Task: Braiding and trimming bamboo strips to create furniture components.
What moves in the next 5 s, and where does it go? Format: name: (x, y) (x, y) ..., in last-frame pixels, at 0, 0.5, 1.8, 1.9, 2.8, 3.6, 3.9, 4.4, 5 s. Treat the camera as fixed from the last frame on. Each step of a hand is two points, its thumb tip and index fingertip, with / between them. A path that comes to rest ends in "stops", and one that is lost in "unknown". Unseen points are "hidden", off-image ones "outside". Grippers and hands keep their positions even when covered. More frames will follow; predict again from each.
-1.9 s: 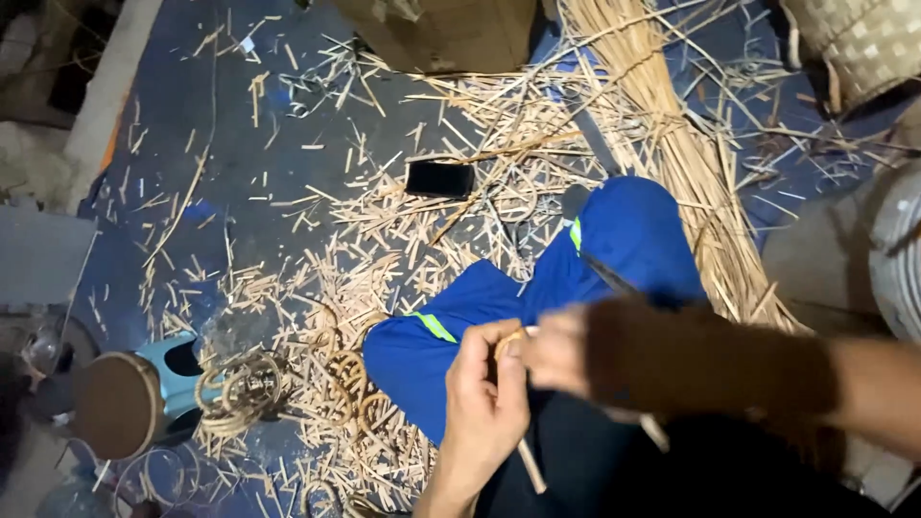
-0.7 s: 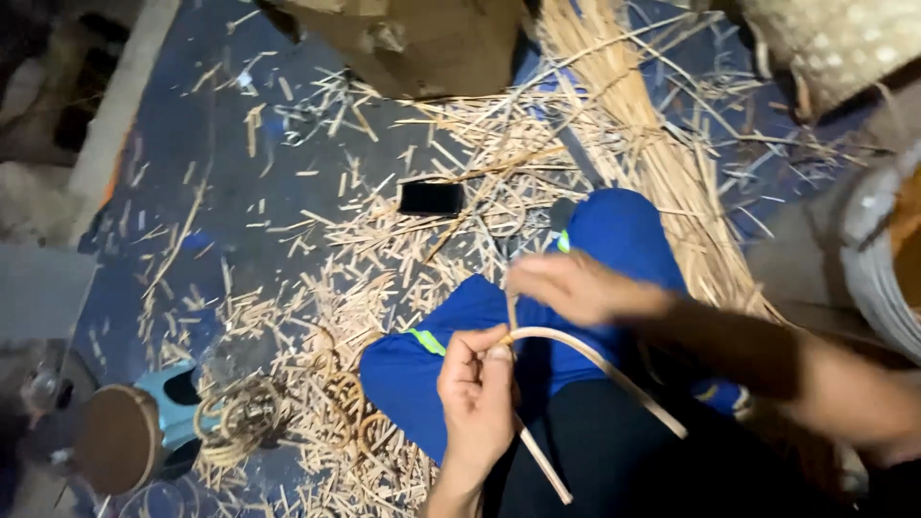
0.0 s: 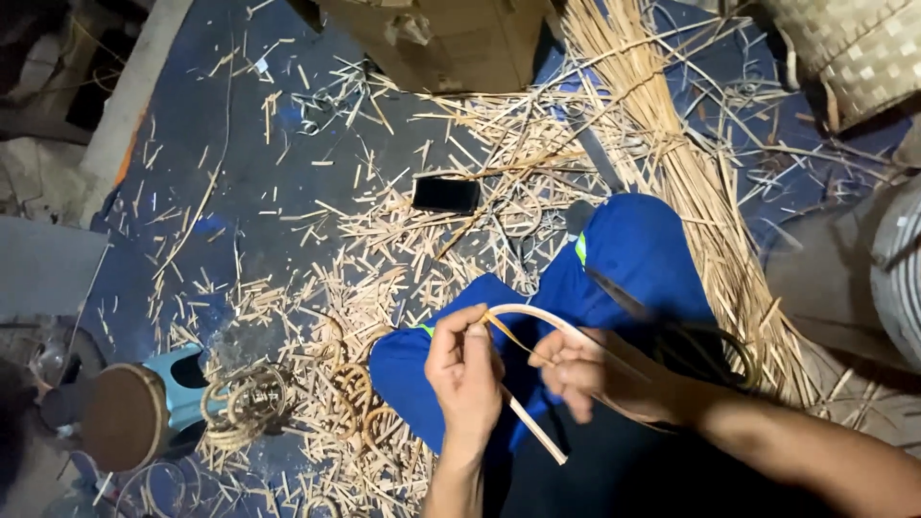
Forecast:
U-shaped bamboo rod: (498, 311) (543, 332) (526, 318) (522, 321) (509, 306) (513, 318) (509, 323) (509, 344) (506, 338)
thin flat binding strip: (514, 338) (537, 302) (522, 297) (514, 302) (542, 339) hidden hidden (506, 306) (695, 280)
left hand: (478, 326)/(483, 312) (523, 344)/(532, 331) (508, 327)/(514, 316) (508, 326)/(514, 316) (486, 320)/(492, 307) (494, 326)/(500, 316) (494, 335)/(500, 322) (499, 353)/(503, 339) (497, 349)/(501, 338)
right hand: (559, 364)/(540, 366) (537, 267)/(540, 267) (527, 283)/(525, 279) (526, 290)/(523, 278) (528, 323)/(510, 312) (536, 319)/(531, 305) (540, 320)/(528, 309) (505, 283)/(504, 276) (530, 335)/(536, 346)

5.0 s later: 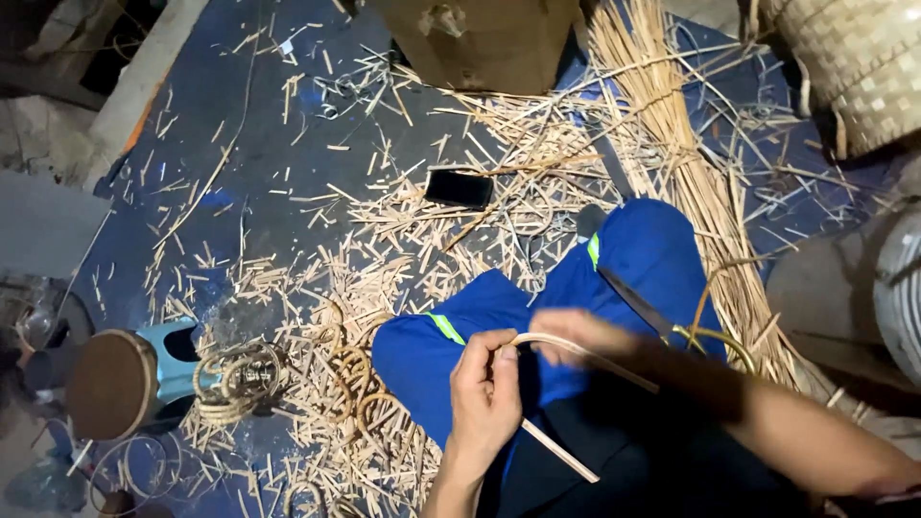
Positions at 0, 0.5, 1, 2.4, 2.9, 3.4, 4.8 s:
thin flat binding strip: (702, 299) (521, 370) (503, 321) hidden hidden hidden hidden
right hand: (535, 341)/(540, 352) (552, 416)/(549, 406) (512, 304)/(511, 303) unknown

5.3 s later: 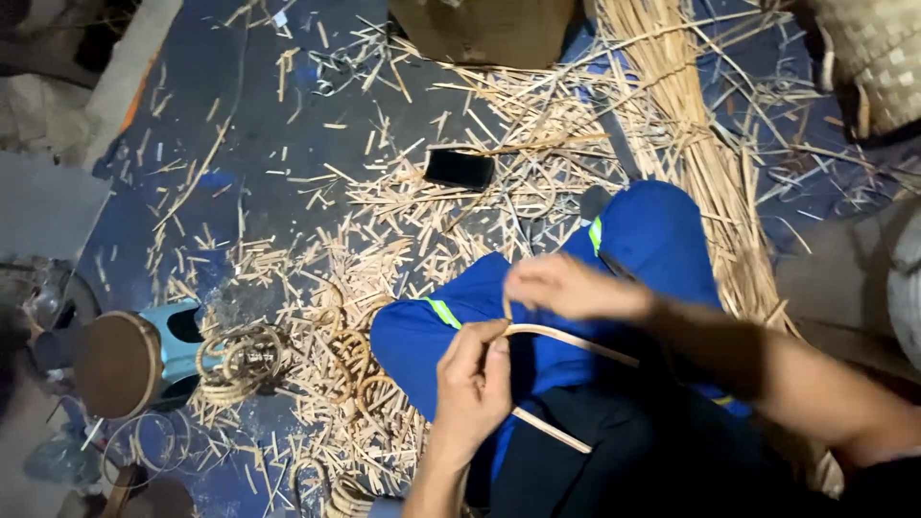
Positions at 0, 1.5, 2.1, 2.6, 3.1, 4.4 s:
U-shaped bamboo rod: (512, 329) (515, 336) (509, 327) (498, 300) (529, 334) (537, 341)
thin flat binding strip: (508, 307) hidden (512, 358) (509, 320) (659, 219) (543, 313)
left hand: (496, 338)/(501, 325) (494, 345)/(502, 330) (496, 339)/(502, 327) (482, 317)/(488, 301) (523, 340)/(524, 337) (524, 342)/(530, 340)
right hand: (515, 299)/(516, 307) (528, 366)/(525, 371) (542, 409)/(553, 389) (538, 338)/(522, 344) (550, 330)/(546, 310) (552, 301)/(547, 291)

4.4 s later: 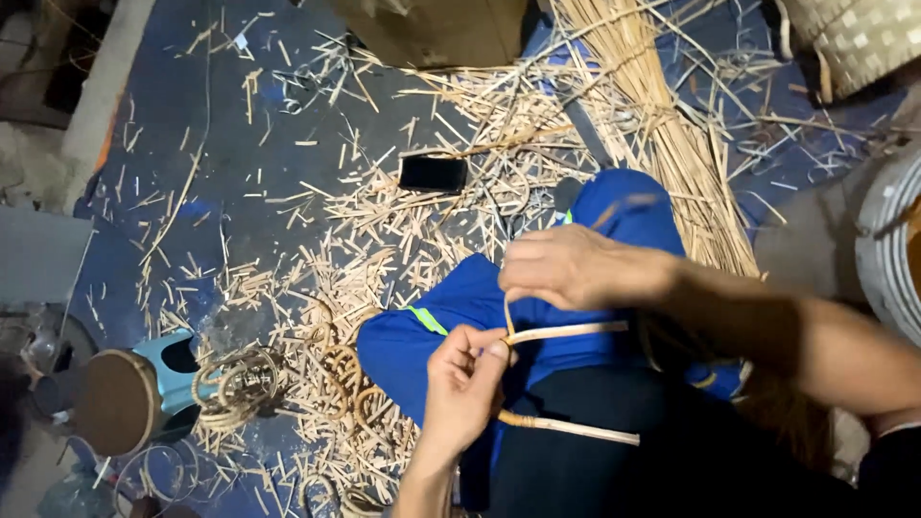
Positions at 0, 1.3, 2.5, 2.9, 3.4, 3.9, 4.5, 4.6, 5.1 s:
U-shaped bamboo rod: (509, 340) (524, 315) (536, 342) (515, 329) (540, 352) (545, 356) stops
thin flat binding strip: (508, 312) (527, 278) (564, 272) (510, 309) (543, 321) (575, 332) (573, 359) (574, 361) (574, 351)
large yellow-handled scissors: (648, 334) (648, 334) (629, 319) (627, 297) (644, 298) stops
left hand: (496, 342)/(503, 339) (520, 313)/(530, 309) (531, 345)/(541, 337) (508, 333)/(518, 326) (555, 351)/(563, 343) (553, 359)/(559, 349) stops
right hand: (516, 300)/(511, 290) (581, 278)/(552, 247) (642, 350)/(638, 339) (635, 335)/(648, 322) (578, 345)/(577, 331) (576, 329)/(568, 338) (583, 356)/(585, 356) (584, 357)/(586, 357) (580, 357)/(585, 347)

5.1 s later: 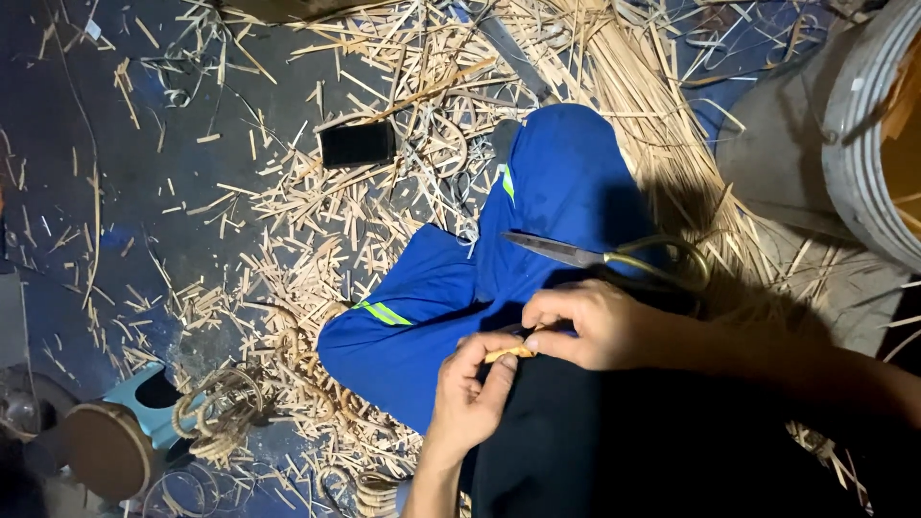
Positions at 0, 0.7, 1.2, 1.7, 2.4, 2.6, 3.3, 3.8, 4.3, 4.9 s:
right hand: (535, 352)/(539, 336) (538, 338)/(540, 346) (546, 332)/(547, 335) (539, 355)/(540, 328) (535, 354)/(530, 329) (540, 333)/(534, 335) (534, 348)/(528, 331) (541, 315)/(544, 333) (544, 329)/(546, 331) (550, 345)/(540, 319)

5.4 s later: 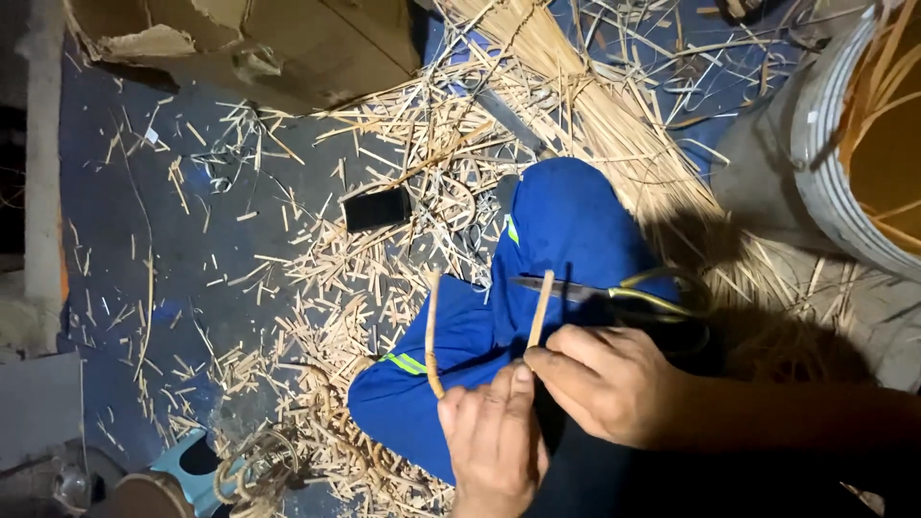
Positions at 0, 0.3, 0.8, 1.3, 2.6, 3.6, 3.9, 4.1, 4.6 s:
U-shaped bamboo rod: (443, 394) (509, 387) (525, 379) (503, 380) (503, 448) (556, 417) (565, 412) (569, 418) (542, 440)
thin flat binding strip: (537, 364) (530, 363) (533, 364) (522, 356) hidden (508, 397) (511, 392) (518, 400) hidden
left hand: (528, 402)/(521, 367) (521, 386)/(515, 361) (516, 389)/(516, 365) (518, 383)/(510, 356) (474, 446)/(487, 424) (481, 414)/(493, 398) (506, 403)/(499, 386) (517, 412)/(509, 389) (536, 455)/(529, 434)
right hand: (545, 381)/(535, 359) (549, 378)/(550, 368) (545, 378)/(551, 370) (537, 368)/(537, 360) (507, 432)/(525, 432) (528, 394)/(554, 373) (533, 398)/(551, 376) (535, 411)/(558, 392) (559, 454)/(602, 428)

